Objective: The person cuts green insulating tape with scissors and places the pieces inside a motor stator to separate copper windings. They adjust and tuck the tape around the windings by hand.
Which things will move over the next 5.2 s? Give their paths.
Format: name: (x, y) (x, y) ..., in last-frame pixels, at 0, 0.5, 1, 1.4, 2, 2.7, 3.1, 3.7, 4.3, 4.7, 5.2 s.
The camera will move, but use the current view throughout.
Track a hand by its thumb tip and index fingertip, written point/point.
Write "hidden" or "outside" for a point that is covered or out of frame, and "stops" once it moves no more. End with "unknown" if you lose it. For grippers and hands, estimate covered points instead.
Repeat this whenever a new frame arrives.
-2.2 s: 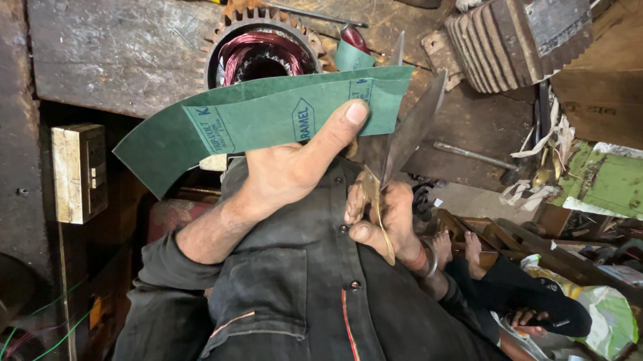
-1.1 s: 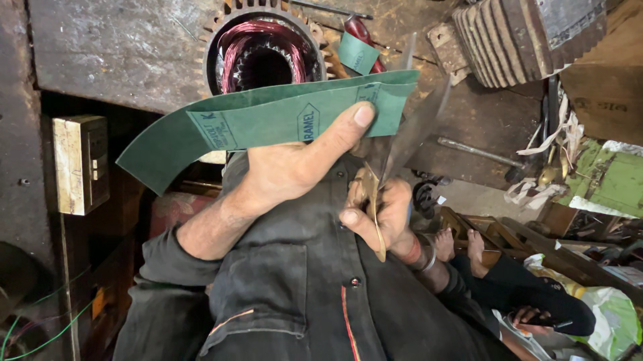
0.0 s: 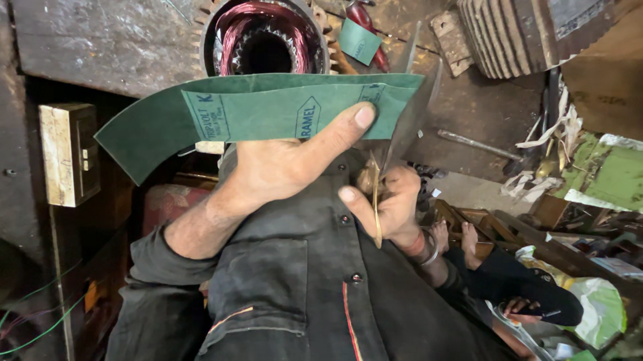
brass-handled scissors: (386, 155) (389, 146) (406, 148) (408, 148) (411, 149) (387, 129) (387, 133) (391, 130) (381, 137) (380, 140) (376, 140)
green insulating strip with print: (266, 108) (260, 95) (270, 86) (277, 83) (291, 64) outside outside outside (366, 2) (370, 8) (374, 19)
left hand: (361, 116)/(362, 106) (355, 110)/(353, 95) (366, 122)/(368, 97) (364, 134)/(364, 106) (366, 130)/(364, 97) (349, 23)/(349, 21) (350, 19)/outside (334, 16)/outside (343, 25)/(328, 16) (348, 28)/outside (349, 31)/outside
right hand: (346, 188)/(369, 198) (352, 178)/(377, 183) (374, 177)/(397, 176) (383, 179)/(400, 168) (389, 182)/(415, 179) (353, 161)/(374, 167) (354, 160)/(367, 161) (355, 159)/(370, 162) (341, 170)/(359, 180) stops

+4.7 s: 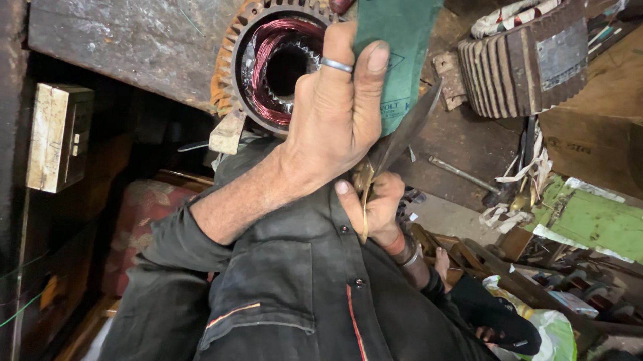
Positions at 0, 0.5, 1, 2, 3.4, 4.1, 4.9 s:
brass-handled scissors: (380, 158) (376, 158) (378, 159) (376, 155) (388, 153) (396, 148) (401, 151)
green insulating strip with print: (400, 42) (400, 52) (409, 52) (404, 72) (410, 91) (412, 99) (410, 108)
left hand: (379, 56)/(368, 26) (377, 58)/(353, 9) (380, 64)/(369, 29) (381, 86)/(369, 69) (390, 116)/(379, 103) (391, 117)/(382, 96) (389, 125)/(381, 107)
right hand: (343, 183)/(355, 193) (339, 185)/(352, 194) (335, 187)/(355, 199) (333, 182)/(353, 195) (347, 175)/(354, 170) (361, 171)/(366, 169) (372, 172)/(379, 176)

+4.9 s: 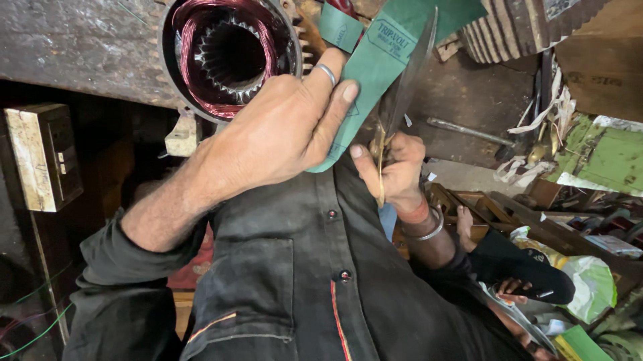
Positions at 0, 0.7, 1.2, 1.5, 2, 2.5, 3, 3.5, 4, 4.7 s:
brass-handled scissors: (388, 118) (404, 129) (400, 138) (398, 135) (400, 140) (401, 145) (398, 150) (395, 151) (388, 147) (400, 106)
green insulating strip with print: (374, 70) (371, 86) (372, 107) (369, 104) (366, 106) (358, 114) (354, 120) (346, 127) (339, 143) (306, 48)
left hand: (352, 95)/(340, 74) (346, 110)/(337, 84) (343, 122)/(329, 103) (343, 122)/(328, 101) (340, 122)/(324, 103) (336, 125)/(327, 103) (335, 128)/(326, 111) (334, 132)/(321, 117) (329, 141)/(316, 126) (292, 52)/(281, 39)
right hand: (358, 147)/(367, 150) (371, 152)/(385, 151) (370, 172)/(388, 171) (369, 166)/(386, 170) (373, 166)/(393, 172) (376, 174)/(390, 170) (376, 175)/(394, 177) (369, 182)/(389, 180) (366, 178)/(389, 180) (385, 134)/(401, 143)

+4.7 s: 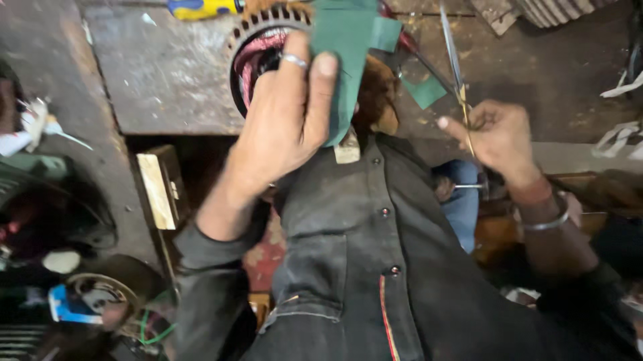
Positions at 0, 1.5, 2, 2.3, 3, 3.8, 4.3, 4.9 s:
brass-handled scissors: (460, 90) (460, 58) (460, 58) (460, 58) (464, 52) (454, 150) (437, 142) (435, 143)
green insulating strip with print: (344, 60) (418, 124) (406, 133) (420, 127) (421, 90) (420, 41) (454, 81) (457, 81)
left hand: (331, 67)/(322, 58) (397, 161)/(401, 150) (381, 153)/(382, 159) (395, 143)/(391, 158) (397, 113)/(384, 125) (389, 81)/(378, 93) (414, 105)/(402, 101) (416, 103)/(407, 93)
right hand: (446, 122)/(466, 128) (461, 117)/(462, 110) (441, 137)/(438, 129) (459, 134)/(450, 128) (460, 93)/(470, 74) (439, 201)/(450, 189) (418, 198)/(432, 188) (408, 178)/(435, 188)

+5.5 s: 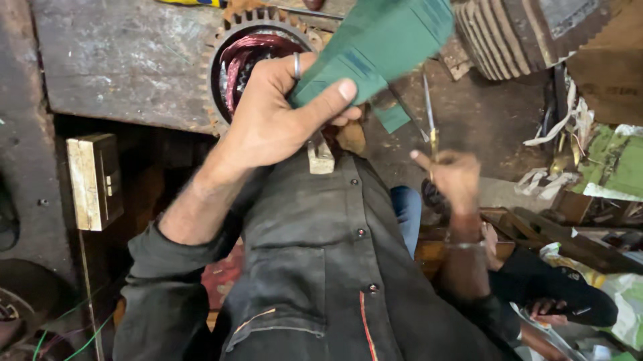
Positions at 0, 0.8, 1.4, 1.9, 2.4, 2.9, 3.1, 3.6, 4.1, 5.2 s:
brass-handled scissors: (433, 135) (433, 115) stops
green insulating strip with print: (367, 55) (289, 227) (140, 107) (100, 56) (143, 48) (197, 70) (183, 82) (178, 89) (208, 135) (215, 164)
green insulating strip: hidden (353, 204) (375, 84) (317, 84) (243, 64) (245, 51) (237, 49) (245, 53) (247, 66) (233, 57)
motor stator with copper windings: (259, 70) (259, 70) (259, 70) (256, 81) (264, 85) (261, 89) (254, 87) (258, 86) (272, 87) (274, 80)
left hand: (350, 89)/(354, 91) (294, 180)/(278, 179) (159, 96)/(139, 54) (129, 68)/(132, 34) (168, 44)/(176, 20) (227, 74)/(199, 31) (209, 69)/(194, 35) (203, 75)/(186, 47) (208, 137)/(214, 113) (228, 156)/(221, 127)
right hand: (415, 156)/(429, 168) (359, 178)/(344, 161) (395, 89)/(408, 83) (337, 98)/(354, 83) (292, 62)/(263, 42) (277, 69)/(253, 40) (274, 75)/(245, 40) (284, 62)/(270, 46) (293, 64)/(271, 49) (277, 70)/(253, 35)

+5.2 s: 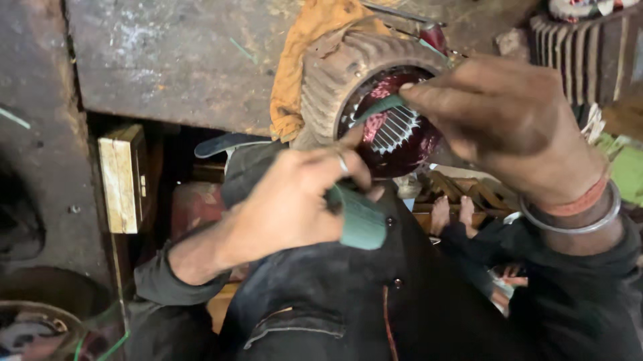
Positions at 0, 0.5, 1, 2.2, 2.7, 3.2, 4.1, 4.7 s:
green insulating strip with print: (360, 219) hidden hidden (358, 124) (361, 118) (318, 154) (291, 185) (434, 178)
green insulating strip: (380, 106) (399, 116) (416, 125) (410, 113) (405, 115) (405, 107) (399, 107) (411, 91)
motor stator with copper windings: (382, 110) (379, 122) (383, 130) (393, 131) (391, 127) (393, 131) (395, 134) (386, 120)
right hand: (428, 128)/(416, 93) (447, 127)/(459, 119) (441, 122)/(439, 113) (430, 122)/(425, 146) (417, 126)/(420, 151) (425, 142)/(412, 150) (439, 136)/(435, 164) (443, 129)/(428, 137)

